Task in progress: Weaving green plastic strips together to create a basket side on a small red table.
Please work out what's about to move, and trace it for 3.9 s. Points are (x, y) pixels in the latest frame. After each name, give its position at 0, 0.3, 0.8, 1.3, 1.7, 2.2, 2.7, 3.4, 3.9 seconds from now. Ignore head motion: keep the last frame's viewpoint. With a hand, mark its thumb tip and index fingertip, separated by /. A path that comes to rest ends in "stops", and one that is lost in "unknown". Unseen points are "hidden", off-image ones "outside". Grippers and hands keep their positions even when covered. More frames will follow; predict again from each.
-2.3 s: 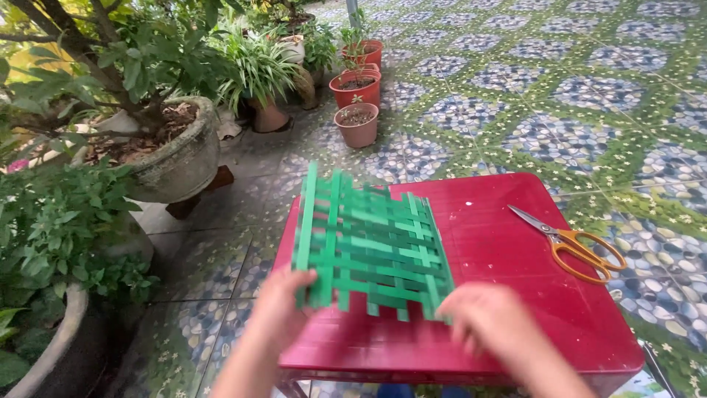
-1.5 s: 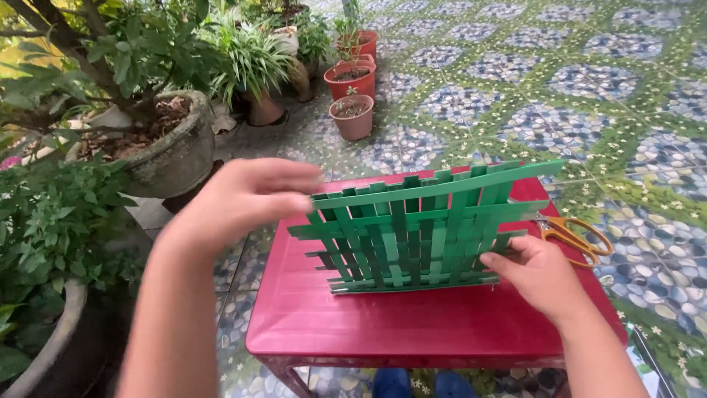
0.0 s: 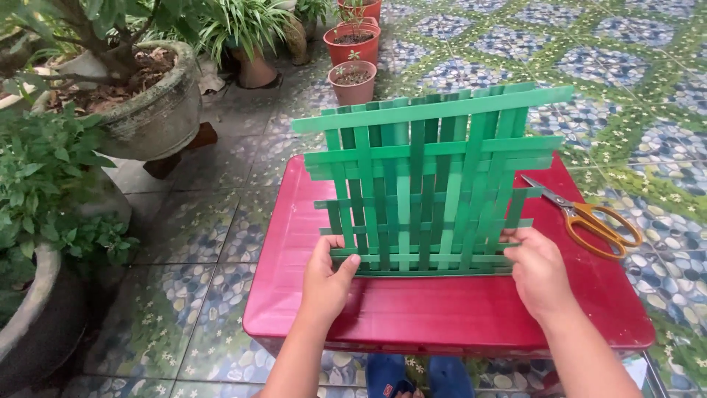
woven green plastic strip panel: (422, 193) (424, 193) (424, 193) (426, 205) (427, 202) (425, 202) (427, 200) (428, 206) (431, 218)
left hand: (354, 259)/(349, 247) (359, 256)/(349, 247) (358, 256)/(350, 249) (357, 260)/(350, 253) (359, 260)/(349, 251) (356, 258)/(350, 252) (361, 251)/(353, 240) (338, 244)/(345, 244) (337, 247)/(346, 257)
right hand: (506, 251)/(503, 229) (492, 262)/(497, 239) (494, 251)/(500, 240) (483, 260)/(499, 246) (483, 259)/(495, 246) (488, 271)/(498, 253) (482, 274)/(492, 242) (517, 240)/(517, 226) (523, 239)/(517, 229)

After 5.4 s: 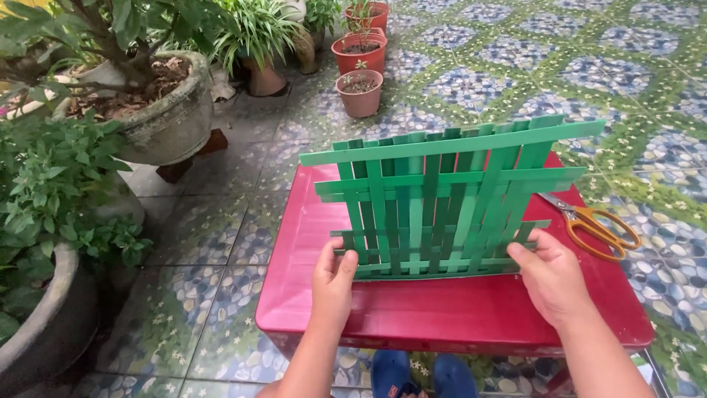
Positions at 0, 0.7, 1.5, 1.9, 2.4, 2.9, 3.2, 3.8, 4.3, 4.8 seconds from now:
woven green plastic strip panel: (434, 208) (433, 215) (432, 214) (437, 218) (440, 224) (435, 223) (433, 221) (429, 226) (433, 229) (434, 229)
left hand: (352, 255)/(347, 245) (346, 256)/(349, 265) (358, 258)/(350, 242) (347, 241)/(344, 227) (327, 197)/(343, 205) (337, 228)/(345, 243) (339, 234)/(348, 248) (334, 202)/(315, 177) (315, 205)/(317, 187) (309, 216)/(321, 238)
right hand: (513, 248)/(511, 239) (518, 251)/(521, 251) (510, 255)/(518, 251) (534, 232)/(534, 218) (577, 190)/(562, 188) (541, 219)/(530, 222) (541, 219)/(527, 222) (557, 201)/(534, 197) (559, 197)/(541, 200) (557, 189)/(534, 213)

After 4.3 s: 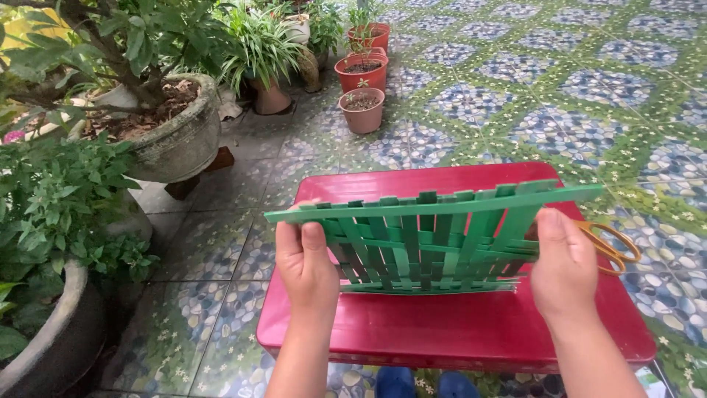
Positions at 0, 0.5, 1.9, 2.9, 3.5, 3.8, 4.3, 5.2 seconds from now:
woven green plastic strip panel: (425, 247) (426, 247) (415, 232) (417, 235) (417, 235) (417, 233) stops
left hand: (308, 224)/(312, 207) (304, 235)/(315, 257) (321, 226)/(318, 256) (324, 230)/(329, 250) (327, 233)/(329, 224) (326, 229)/(333, 240) (325, 227)/(332, 243) (332, 228)/(335, 249)
right hand: (549, 214)/(532, 217) (545, 206)/(524, 230) (519, 213)/(508, 215) (523, 233)/(523, 236) (518, 241)/(526, 221) (523, 229)/(528, 219) (519, 232)/(528, 213) (530, 233)/(539, 213)

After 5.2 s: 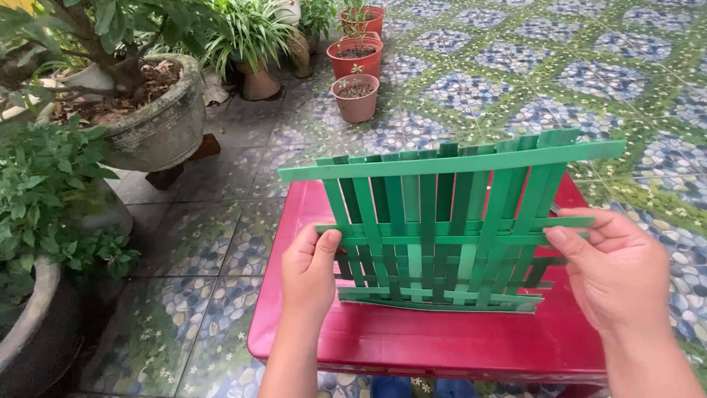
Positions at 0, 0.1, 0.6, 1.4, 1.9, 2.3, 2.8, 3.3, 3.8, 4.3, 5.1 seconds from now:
woven green plastic strip panel: (435, 232) (436, 232) (435, 232) (434, 239) (436, 241) (436, 239) (440, 239) (439, 240) (439, 244) (436, 254) (434, 240)
left hand: (335, 229)/(338, 252) (336, 230)/(341, 248) (333, 229)/(335, 254) (328, 227)/(319, 262) (335, 235)/(333, 258) (336, 239)/(318, 267) (339, 238)/(331, 264) (336, 241)/(335, 265) (335, 244)/(318, 275) (331, 253)/(296, 285) (333, 236)/(332, 220)
right hand: (555, 236)/(565, 213) (553, 234)/(562, 206) (554, 236)/(567, 220) (557, 244)/(572, 213) (565, 243)/(567, 223) (558, 245)/(554, 232) (568, 243)/(552, 232) (560, 245)/(566, 215) (560, 245)/(567, 224) (577, 239)/(566, 230) (601, 229)/(588, 191)

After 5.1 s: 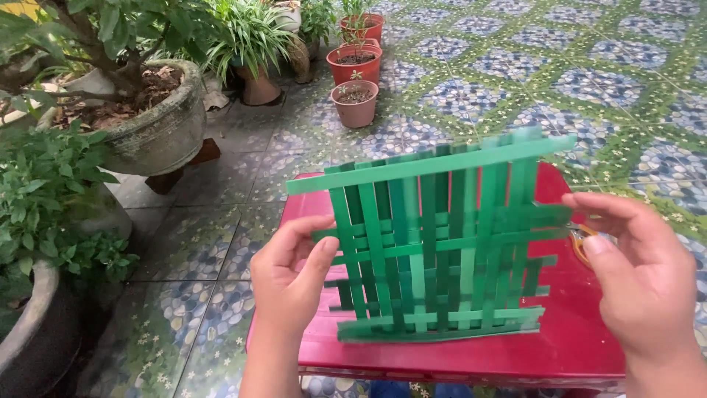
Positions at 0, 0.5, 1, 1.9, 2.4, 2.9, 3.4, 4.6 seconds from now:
woven green plastic strip panel: (431, 245) (449, 276) (438, 259) (441, 239) (446, 243) (439, 238) (440, 233) (442, 231)
left hand: (331, 241)/(330, 226) (352, 241)/(348, 243) (329, 247)/(324, 244) (345, 223)/(343, 223) (300, 198)/(315, 194) (316, 204)/(326, 200) (325, 213)/(335, 213) (338, 221)/(319, 193)
right hand: (594, 236)/(581, 198) (561, 233)/(562, 204) (558, 219)/(597, 225) (559, 206)/(565, 196) (614, 175)/(643, 127) (586, 189)/(582, 190) (574, 207)/(573, 201) (581, 217)/(580, 191)

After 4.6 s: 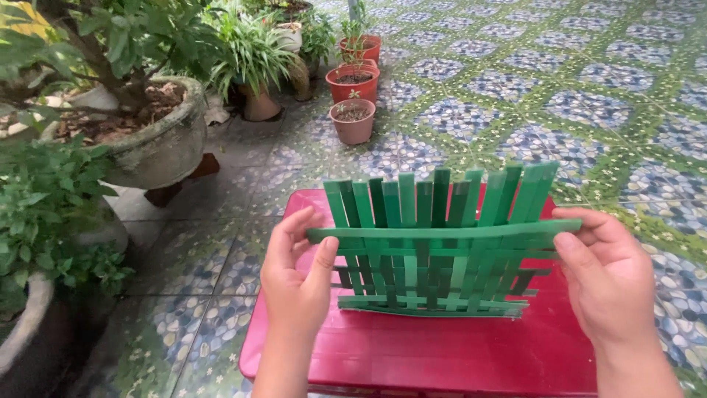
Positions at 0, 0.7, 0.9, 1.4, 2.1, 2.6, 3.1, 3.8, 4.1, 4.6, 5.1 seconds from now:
woven green plastic strip panel: (431, 250) (451, 255) (452, 258) (436, 253) (420, 280) (415, 261) (384, 233) (419, 250) (416, 256) (426, 256) (418, 254)
left hand: (331, 239)/(314, 212) (475, 208)/(441, 190) (480, 215)/(448, 193) (365, 287)/(323, 251) (328, 266)/(350, 274) (283, 284)/(353, 239) (314, 265)/(309, 238) (330, 273)/(332, 263) (322, 277)/(325, 262) (334, 278)/(339, 267) (326, 273)/(331, 261)
right hand: (562, 238)/(561, 213) (564, 242)/(559, 231) (566, 242)/(558, 231) (525, 262)/(514, 251) (500, 276)/(487, 260) (489, 283)/(489, 257) (529, 262)/(496, 253) (526, 261)/(514, 259) (525, 266)/(512, 248) (534, 265)/(520, 257) (520, 269)/(508, 261)

